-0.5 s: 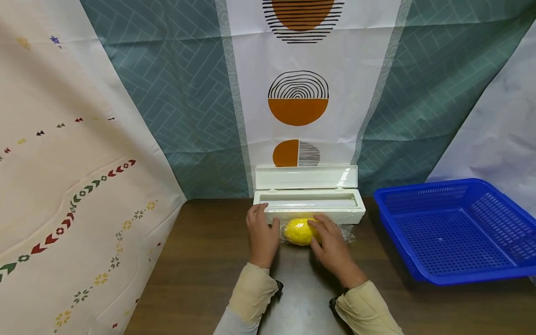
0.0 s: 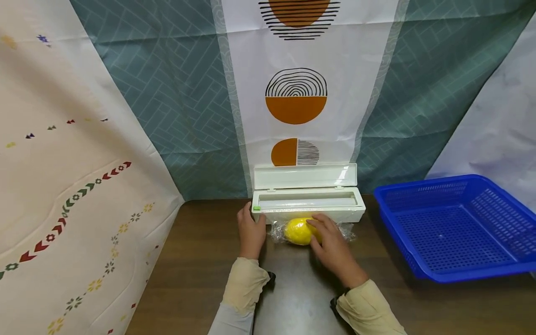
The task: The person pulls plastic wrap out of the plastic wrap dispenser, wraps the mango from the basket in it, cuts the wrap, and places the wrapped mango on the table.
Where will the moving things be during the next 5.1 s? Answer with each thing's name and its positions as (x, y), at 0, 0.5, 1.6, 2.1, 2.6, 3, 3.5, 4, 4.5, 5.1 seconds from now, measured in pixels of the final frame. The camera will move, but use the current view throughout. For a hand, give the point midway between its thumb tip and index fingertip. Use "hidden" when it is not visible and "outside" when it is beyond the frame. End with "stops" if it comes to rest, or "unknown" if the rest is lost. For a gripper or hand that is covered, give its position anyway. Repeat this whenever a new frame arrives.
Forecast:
right hand: (307, 229) (293, 225) (263, 209) (253, 210) stops

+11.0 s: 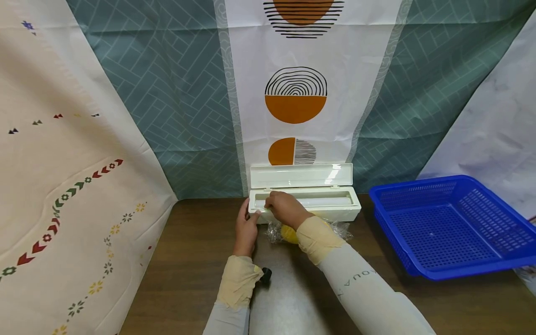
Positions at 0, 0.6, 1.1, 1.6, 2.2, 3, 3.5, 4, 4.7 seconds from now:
green slide cutter of the wrap dispenser: (268, 207) (270, 206) (271, 206) (273, 206) (274, 206) (277, 206) (281, 206) (283, 206) (288, 205)
right hand: (264, 208) (265, 208) (266, 208) (268, 209) (270, 209) (272, 209) (276, 209) (277, 209) (283, 209)

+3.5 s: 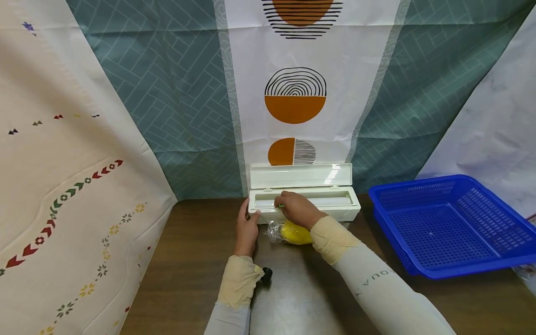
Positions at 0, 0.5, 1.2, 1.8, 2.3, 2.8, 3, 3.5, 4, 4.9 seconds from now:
green slide cutter of the wrap dispenser: (281, 206) (282, 206) (288, 205) (289, 205) (292, 205) (295, 205) (296, 206) (300, 206) (302, 206) (304, 205)
right hand: (276, 209) (277, 209) (283, 209) (284, 209) (287, 209) (290, 209) (292, 209) (295, 208) (297, 208) (299, 208)

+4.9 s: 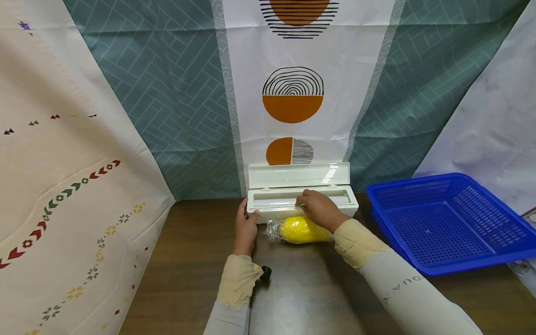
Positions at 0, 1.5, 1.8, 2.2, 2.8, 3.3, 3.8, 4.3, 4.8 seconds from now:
green slide cutter of the wrap dispenser: (302, 205) (307, 204) (308, 204) (311, 204) (313, 204) (316, 204) (318, 205) (321, 205) (324, 204)
right hand: (297, 208) (302, 208) (303, 208) (306, 207) (309, 207) (311, 207) (314, 207) stops

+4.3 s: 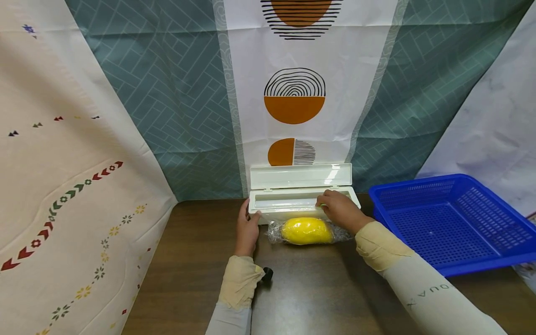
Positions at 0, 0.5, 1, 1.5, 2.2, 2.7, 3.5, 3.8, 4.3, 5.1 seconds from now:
green slide cutter of the wrap dispenser: (323, 206) (326, 205) (328, 205) (331, 205) (333, 205) (335, 205) (338, 204) (339, 205) (343, 204) (348, 205)
right hand: (317, 208) (319, 208) (322, 208) (324, 208) (327, 208) (329, 208) (332, 207) (333, 207) (337, 207) (343, 207)

